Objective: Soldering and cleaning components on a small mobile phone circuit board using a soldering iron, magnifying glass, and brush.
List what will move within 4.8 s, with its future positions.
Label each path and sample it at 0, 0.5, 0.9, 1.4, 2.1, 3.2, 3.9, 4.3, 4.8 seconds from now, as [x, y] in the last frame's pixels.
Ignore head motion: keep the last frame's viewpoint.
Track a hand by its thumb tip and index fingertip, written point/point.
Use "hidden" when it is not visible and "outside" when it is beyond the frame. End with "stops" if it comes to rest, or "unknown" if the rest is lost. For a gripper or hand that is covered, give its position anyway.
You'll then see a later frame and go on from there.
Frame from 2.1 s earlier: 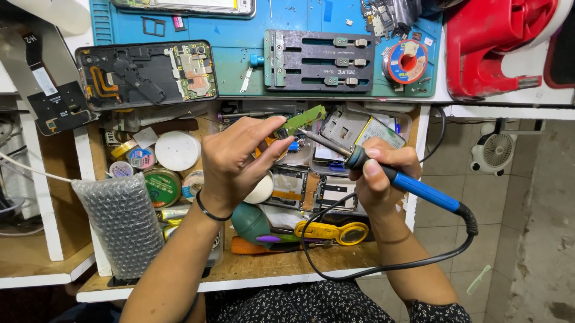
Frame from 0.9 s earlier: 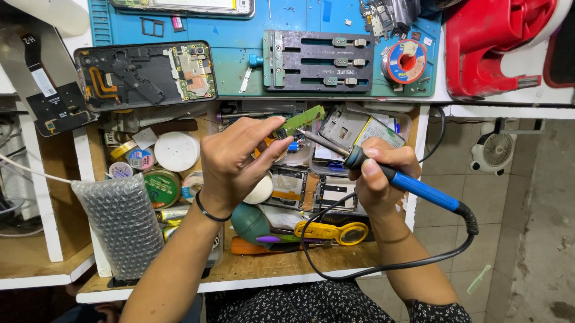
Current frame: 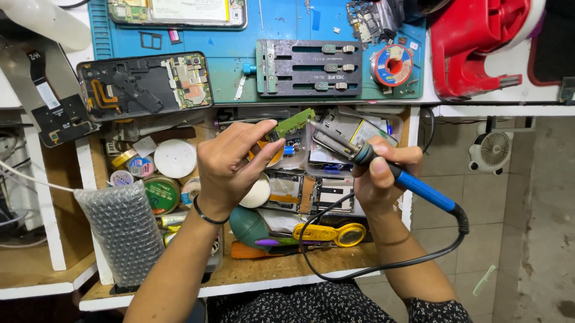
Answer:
blue-handled soldering iron: [391, 172] outside hidden hidden hidden hidden hidden hidden hidden
small green circuit board: [292, 123] [297, 133] [287, 129] [294, 131] [313, 157] [402, 133] [324, 138] stops
purple and green toothbrush: [283, 242] [283, 242] [283, 242] [283, 242] [283, 242] [301, 247] [285, 190] [290, 180] [284, 175]
left hand: [280, 138]/[276, 124] [284, 149]/[279, 132] [277, 144]/[269, 128] [282, 146]/[279, 129] [298, 167]/[301, 151] [280, 246]/[278, 250] [281, 215]/[288, 186] [284, 198]/[289, 178] [279, 190]/[284, 173]
right hand: [380, 161]/[378, 153] outside outside [405, 108]/[413, 81] [339, 143]/[336, 159] [412, 165]/[394, 165] [340, 154]/[333, 161] stops

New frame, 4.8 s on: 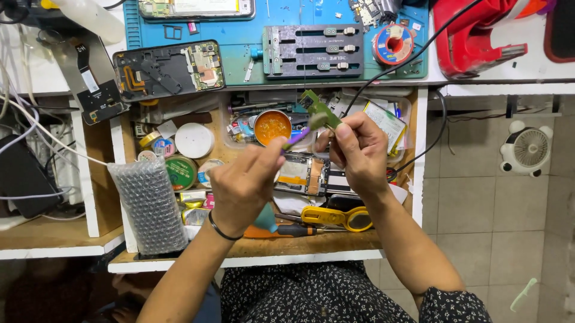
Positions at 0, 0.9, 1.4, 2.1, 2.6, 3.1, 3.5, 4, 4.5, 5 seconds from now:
small green circuit board: [321, 109] [324, 111] [325, 110] [327, 108] [316, 114] [310, 117] [322, 113] [319, 117] [323, 116] [324, 112]
purple and green toothbrush: [287, 146] [294, 148] [295, 146] [275, 146] [243, 90] [247, 86] [277, 126] [283, 145] [278, 139] [290, 148]
left hand: [281, 157]/[286, 140] [287, 160]/[290, 142] [287, 160]/[292, 145] [275, 161]/[278, 140] [283, 108]/[259, 111] [287, 109]/[261, 107] [272, 141]/[279, 124] [283, 157]/[289, 142] [276, 150]/[281, 135] [287, 161]/[296, 148]
right hand: [340, 126]/[331, 135] [343, 125]/[337, 135] [344, 125]/[338, 136] [346, 123]/[339, 131] [334, 128]/[327, 137] [323, 135]/[318, 146] [325, 131]/[319, 148] [323, 137]/[317, 154] [327, 138]/[318, 152] [331, 135]/[322, 149]

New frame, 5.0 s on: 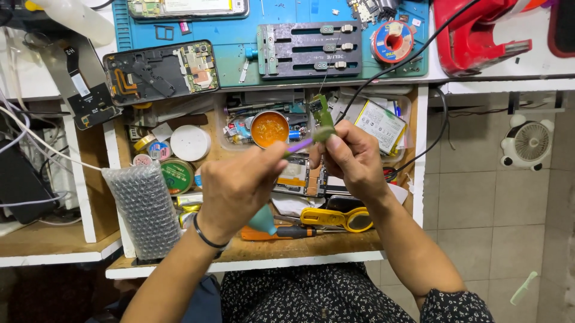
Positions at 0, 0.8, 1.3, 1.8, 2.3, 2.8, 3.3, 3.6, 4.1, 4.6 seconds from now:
small green circuit board: [322, 113] [317, 140] [310, 133] [315, 137] [317, 142] [319, 138] [340, 104] [338, 106] [337, 109] [334, 115]
purple and green toothbrush: [287, 152] [301, 230] stops
yellow magnifying glass: [341, 219] [341, 219] [341, 219] [341, 219] [341, 219] [341, 219] [341, 219] [341, 219] [345, 223] [278, 202]
left hand: [284, 165]/[294, 150] [289, 160]/[307, 132] [286, 134]/[292, 132] [291, 136]/[300, 137] [292, 139]/[301, 137] [295, 138]/[303, 136] [198, 153]/[222, 162] [301, 219]/[314, 213] [331, 221]/[338, 213] [275, 220]/[259, 178]
right hand: [329, 137]/[320, 151] [330, 143]/[333, 159] [336, 132]/[319, 155] [342, 133]/[325, 158] [344, 135]/[330, 162] [347, 131]/[334, 160] [366, 111]/[351, 132] [365, 112]/[350, 132] [364, 113]/[346, 137] [360, 112]/[348, 138]

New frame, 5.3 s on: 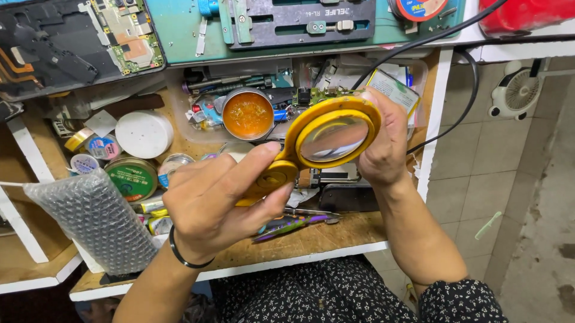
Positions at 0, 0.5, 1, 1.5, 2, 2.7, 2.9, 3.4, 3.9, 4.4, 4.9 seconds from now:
small green circuit board: [325, 95] [323, 100] [323, 99] [322, 100] [340, 114] [345, 123] [352, 125] [356, 126] [352, 125] [343, 121] [335, 135]
purple and green toothbrush: [289, 228] [289, 228] [289, 228] [289, 228] [289, 228] hidden hidden hidden hidden [312, 239] [251, 302]
yellow magnifying glass: [298, 154] [300, 157] [300, 154] [299, 156] [319, 251] [312, 227] [312, 227] [312, 227] [337, 226] [343, 229] [349, 230]
teal rubber air blower: [235, 204] [235, 204] [235, 204] [235, 204] [235, 204] [224, 209] [224, 209] [223, 220] [238, 243] stops
left hand: [287, 177]/[270, 148] [290, 180]/[272, 150] [291, 179]/[273, 149] [290, 180]/[272, 151] [307, 270]/[310, 241] [271, 216]/[279, 214] [272, 219]/[273, 218] [267, 230]/[260, 230] [285, 233]/[298, 214] [299, 249]/[306, 220] outside/[238, 308]
right hand: [367, 100]/[355, 126] [364, 109]/[360, 133] [369, 110]/[354, 130] [372, 111]/[355, 132] [373, 111]/[347, 116] [376, 118]/[374, 143] [382, 119]/[380, 141] [387, 122]/[383, 142] [383, 120]/[382, 141] [388, 111]/[379, 137] [366, 129]/[346, 147]

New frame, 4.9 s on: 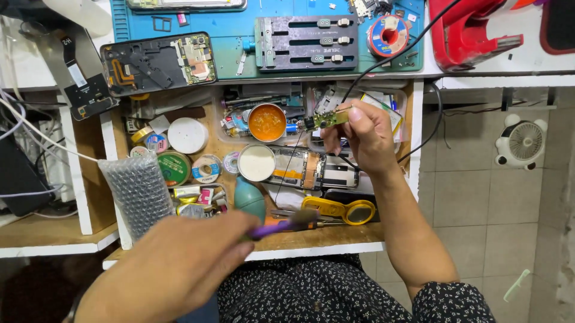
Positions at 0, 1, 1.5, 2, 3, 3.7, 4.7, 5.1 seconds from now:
small green circuit board: [327, 119] [315, 133] [311, 157] [308, 162] [306, 163] [305, 166] [330, 125] [311, 133]
purple and green toothbrush: [256, 233] [262, 123] [274, 145] [251, 138] [262, 147] [270, 145] [259, 211] [285, 150]
left hand: [249, 252]/[245, 244] [269, 132]/[268, 115] [278, 150]/[267, 141] [255, 144]/[242, 136] [263, 151]/[256, 148] [270, 146]/[267, 141] [251, 214]/[256, 210] [266, 148]/[273, 147]
right hand: [347, 112]/[336, 131] [334, 113]/[332, 144] [323, 135]/[339, 158] [318, 138]/[336, 160] [316, 142]/[333, 163] [315, 146]/[333, 165] [351, 109]/[351, 138] [330, 119]/[327, 148]

